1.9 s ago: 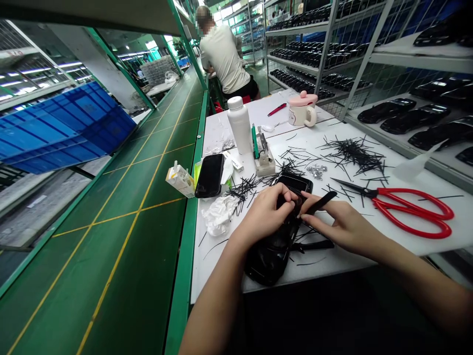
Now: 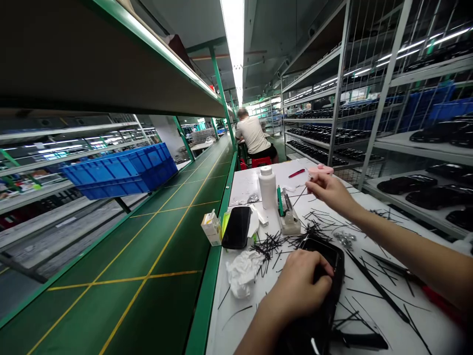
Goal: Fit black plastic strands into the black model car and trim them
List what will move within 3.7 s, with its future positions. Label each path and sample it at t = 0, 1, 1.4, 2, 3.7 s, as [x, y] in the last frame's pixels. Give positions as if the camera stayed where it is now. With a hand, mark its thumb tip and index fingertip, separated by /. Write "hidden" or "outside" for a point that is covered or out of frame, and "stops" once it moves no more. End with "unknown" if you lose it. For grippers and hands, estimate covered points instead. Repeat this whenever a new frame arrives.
black model car: [314, 301] [315, 306] [315, 306] [314, 306] [302, 296]
left hand: [328, 283]/[332, 280] [330, 276]/[335, 277] [330, 277]/[335, 277] [339, 301]/[337, 276] [285, 241]/[284, 247]
right hand: [304, 186]/[312, 190] [357, 271]/[365, 282] [353, 274]/[361, 284] [370, 254]/[379, 263] unknown

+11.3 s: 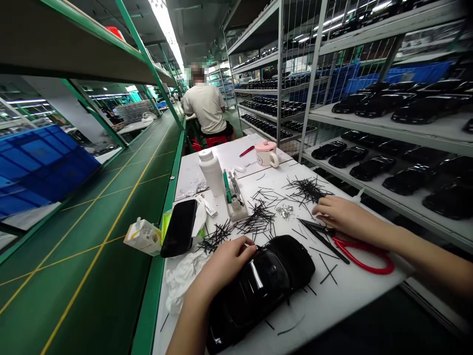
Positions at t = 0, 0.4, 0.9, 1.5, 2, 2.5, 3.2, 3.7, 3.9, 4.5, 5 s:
black model car: [260, 288] [261, 287] [261, 289] [262, 290] [262, 288] [259, 288] [272, 278] [272, 279] [271, 280] [267, 280] [278, 287]
black tweezers: [325, 242] [325, 242] [325, 242] [325, 242] [325, 242] [325, 242] [325, 242] [325, 242] [325, 242] [329, 250] [358, 246]
left hand: [255, 247]/[256, 251] [256, 248]/[256, 253] [256, 249]/[256, 253] [256, 249]/[256, 253] [256, 250]/[256, 254] [259, 251]/[257, 252] [268, 244]/[252, 249] [263, 238]/[252, 245] [242, 229]/[241, 231] [214, 310]/[202, 288] [217, 299]/[213, 274]
right hand: [317, 219]/[315, 222] [310, 217]/[315, 221] [297, 208]/[300, 212] [306, 222]/[301, 223] [300, 217]/[299, 225] [297, 260]/[294, 268] [307, 306]/[302, 311] [310, 311]/[310, 318] [311, 314]/[308, 318] [327, 232]/[313, 241] [330, 260]/[318, 251]

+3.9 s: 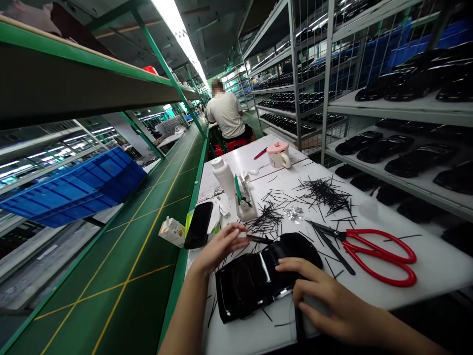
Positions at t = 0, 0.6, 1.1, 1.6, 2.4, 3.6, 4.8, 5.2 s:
black model car: [268, 274] [269, 275] [278, 281] [279, 282] [275, 283] [269, 285] [264, 272] [263, 272]
black tweezers: [334, 249] [334, 253] [339, 251] [306, 310] [293, 316] [278, 277] [332, 249] [321, 253]
left hand: [241, 227]/[244, 229] [221, 292]/[214, 274] [222, 284]/[222, 264] [224, 283]/[224, 264] [224, 284]/[224, 265] [255, 317]/[258, 312] [253, 295]/[257, 294] [267, 279]/[273, 274]
right hand: [302, 309]/[299, 312] [333, 234]/[319, 243] [318, 260]/[305, 251] [287, 325]/[288, 322] [271, 317]/[275, 319] [265, 297]/[279, 300] [313, 253]/[310, 263] [322, 231]/[306, 238]

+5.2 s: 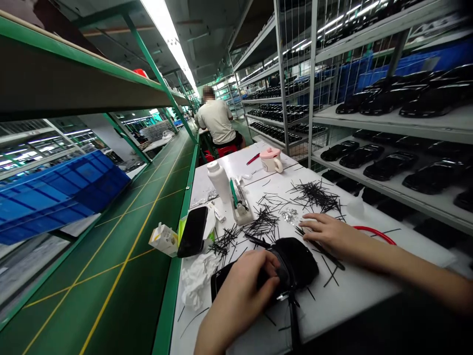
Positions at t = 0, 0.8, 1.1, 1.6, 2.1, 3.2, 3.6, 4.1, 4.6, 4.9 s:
black model car: [268, 274] [263, 280] [263, 280] [263, 280] [263, 280] [263, 280] [263, 280] [263, 280] [266, 285] [266, 285]
black tweezers: [322, 249] [312, 251] stops
thin black plastic strand: hidden hidden hidden hidden [277, 259] [277, 261] [277, 268] [280, 273] hidden hidden
left hand: [272, 282]/[278, 275] [279, 280]/[278, 271] [278, 280]/[279, 272] [275, 271]/[275, 264] [276, 267]/[276, 261] [277, 267]/[276, 261] [282, 275]/[278, 259] [276, 279]/[275, 276] [259, 318]/[258, 313] [259, 313]/[264, 317]
right hand: [318, 231]/[304, 239] [299, 217]/[303, 222] [300, 217]/[304, 222] [297, 218]/[301, 222] [274, 257]/[281, 264] [276, 260]/[280, 263] [278, 264]/[282, 271] [283, 270]/[288, 279] [284, 299]/[291, 306] [290, 299]/[295, 306]

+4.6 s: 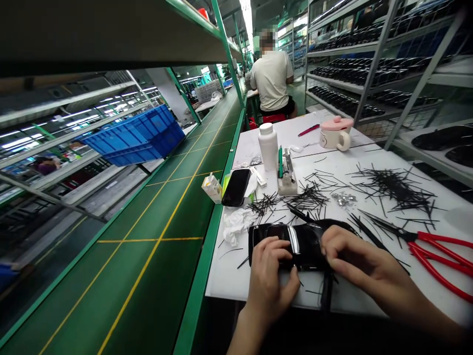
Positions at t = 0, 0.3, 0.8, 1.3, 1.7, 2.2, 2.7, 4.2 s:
left hand: [289, 266]/[291, 262] [290, 263]/[297, 267] [289, 265]/[296, 270] [291, 262]/[294, 264] [289, 262]/[295, 265] [289, 263]/[292, 271] [291, 263]/[295, 265] [294, 260]/[293, 244]
right hand: [328, 261]/[333, 269] [334, 264]/[337, 271] [329, 259]/[325, 264] [337, 265]/[337, 272] [327, 262]/[317, 261] [308, 262]/[301, 265] [319, 268]/[306, 269] [328, 257]/[326, 269]

